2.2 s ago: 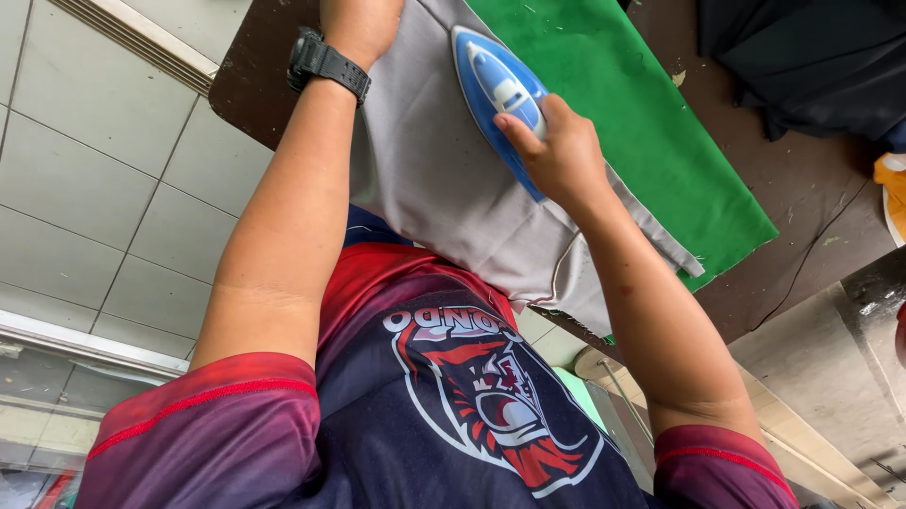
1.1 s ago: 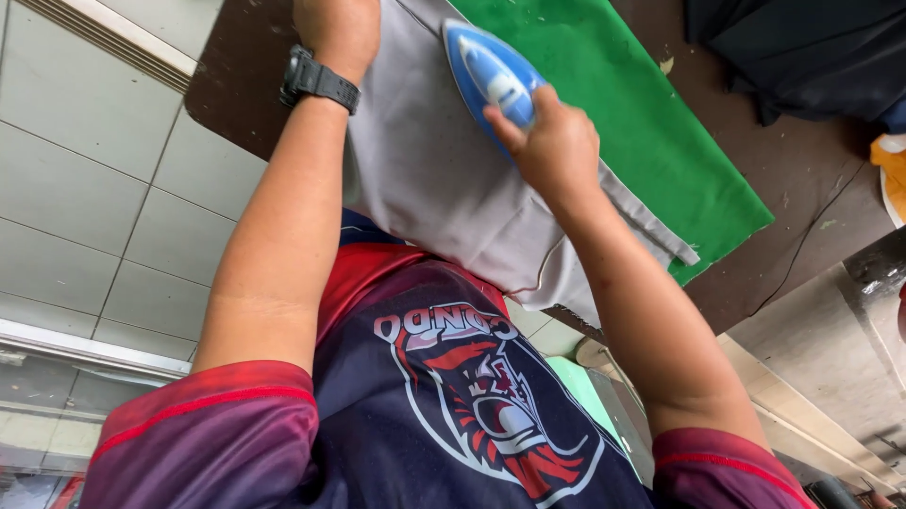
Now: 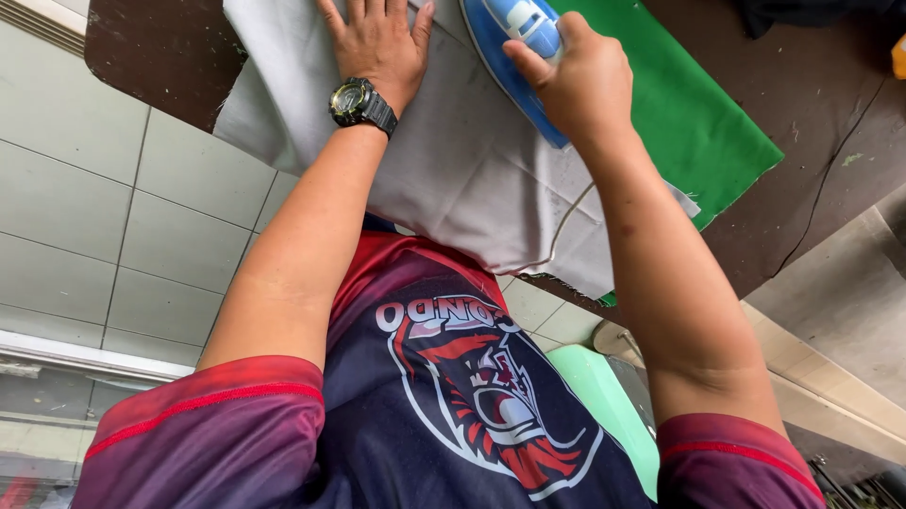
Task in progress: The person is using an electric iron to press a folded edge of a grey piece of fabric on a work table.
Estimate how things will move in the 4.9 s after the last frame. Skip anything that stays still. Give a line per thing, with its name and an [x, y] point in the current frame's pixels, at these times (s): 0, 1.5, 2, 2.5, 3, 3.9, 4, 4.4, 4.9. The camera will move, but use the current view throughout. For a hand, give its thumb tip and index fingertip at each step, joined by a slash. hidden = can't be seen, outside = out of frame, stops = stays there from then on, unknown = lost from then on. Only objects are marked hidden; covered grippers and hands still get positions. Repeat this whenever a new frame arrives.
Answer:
blue and white electric iron: [524, 35] [655, 140] [567, 130] [698, 202] [647, 195] [728, 264] [701, 263] [706, 228] [733, 229]
right hand: [512, 45]/[567, 61] [644, 150]/[686, 175] [560, 156]/[605, 163] [689, 216]/[713, 227] [642, 213]/[667, 226] [731, 263]/[730, 283] [708, 261]/[708, 280] [722, 221]/[708, 245] [758, 217]/[741, 238]

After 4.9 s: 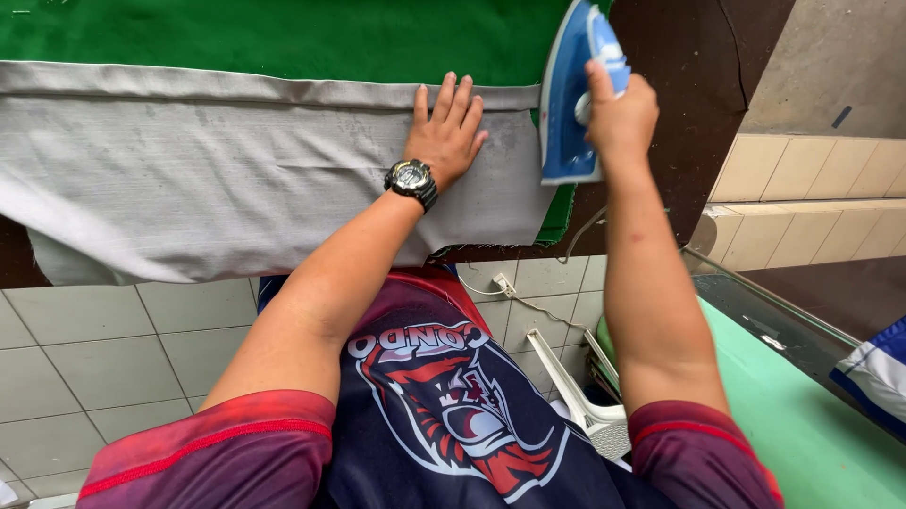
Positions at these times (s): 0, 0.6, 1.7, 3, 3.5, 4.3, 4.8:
blue and white electric iron: [582, 96] [519, 145] [601, 224] [637, 303] [493, 217] [172, 151] [162, 159]
grey fabric piece: [255, 170] [255, 163] [321, 190] [395, 142] [428, 141] [358, 135] [325, 132]
left hand: [487, 131]/[479, 94] [478, 85]/[471, 82] [356, 133]/[344, 128] [642, 88]/[648, 73] [138, 99]/[71, 56] [120, 66]/[107, 56] [116, 68]/[108, 82]
right hand: [593, 68]/[603, 99] [521, 131]/[541, 158] [622, 213]/[614, 232] [650, 303]/[646, 311] [523, 213]/[505, 224] [188, 120]/[209, 156] [172, 129]/[196, 160]

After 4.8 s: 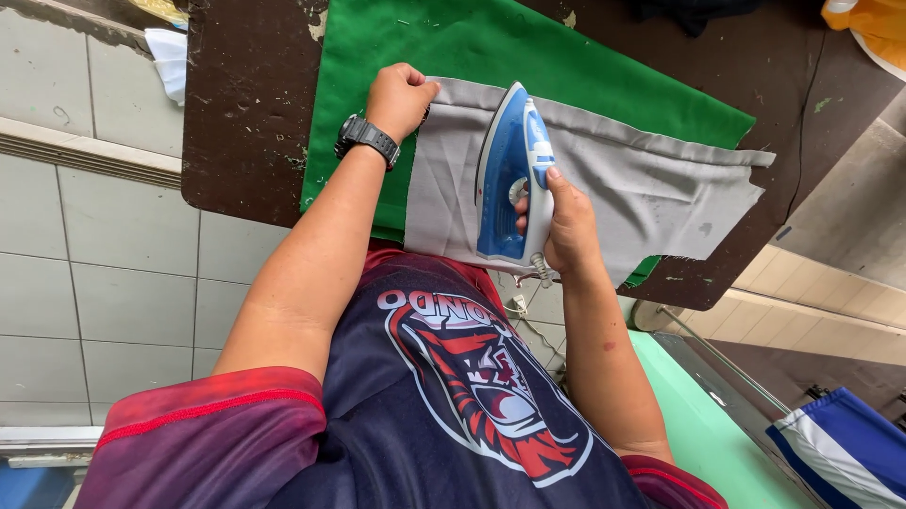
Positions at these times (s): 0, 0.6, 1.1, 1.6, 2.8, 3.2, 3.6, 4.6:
blue and white electric iron: [514, 180] [524, 206] [504, 254] [520, 256] [562, 255] [563, 249] [573, 253] [535, 224]
grey fabric piece: [580, 181] [571, 187] stops
right hand: [552, 168]/[531, 186] [542, 202]/[537, 221] [515, 238]/[518, 263] [527, 239]/[534, 265] [563, 240]/[574, 266] [564, 236]/[575, 263] [574, 236]/[584, 264] [534, 225]/[559, 249]

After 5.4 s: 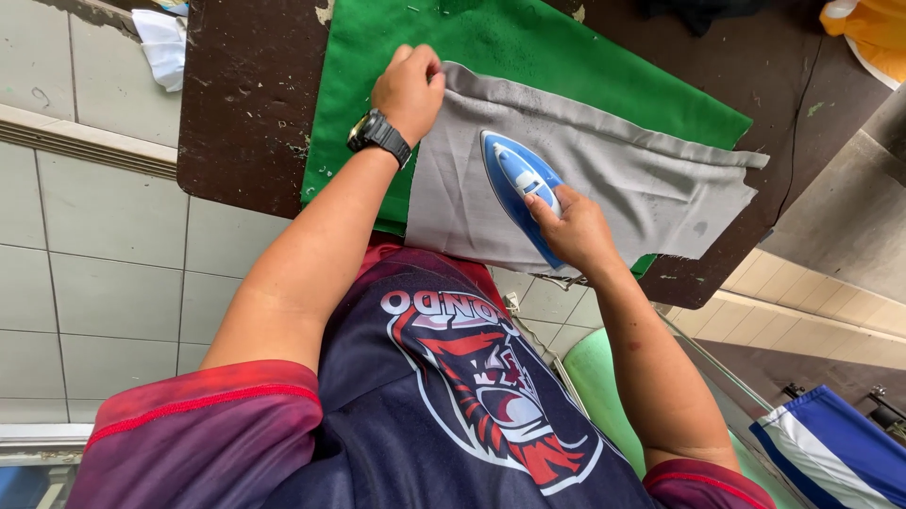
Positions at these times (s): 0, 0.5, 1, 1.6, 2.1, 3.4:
blue and white electric iron: [525, 189] [524, 137] [467, 94] [530, 128] [492, 107] [441, 66]
grey fabric piece: [569, 173] [560, 195] [549, 190] [551, 186] [551, 186] [546, 198]
left hand: [434, 75]/[432, 80] [456, 110]/[429, 121] [435, 133]/[431, 139] [444, 111]/[438, 121] [438, 136]/[429, 150] [437, 154]/[422, 172]
right hand: [529, 198]/[553, 220] [524, 164]/[554, 158] [473, 126]/[505, 112] [540, 155]/[567, 140] [496, 143]/[528, 126] [441, 91]/[483, 81]

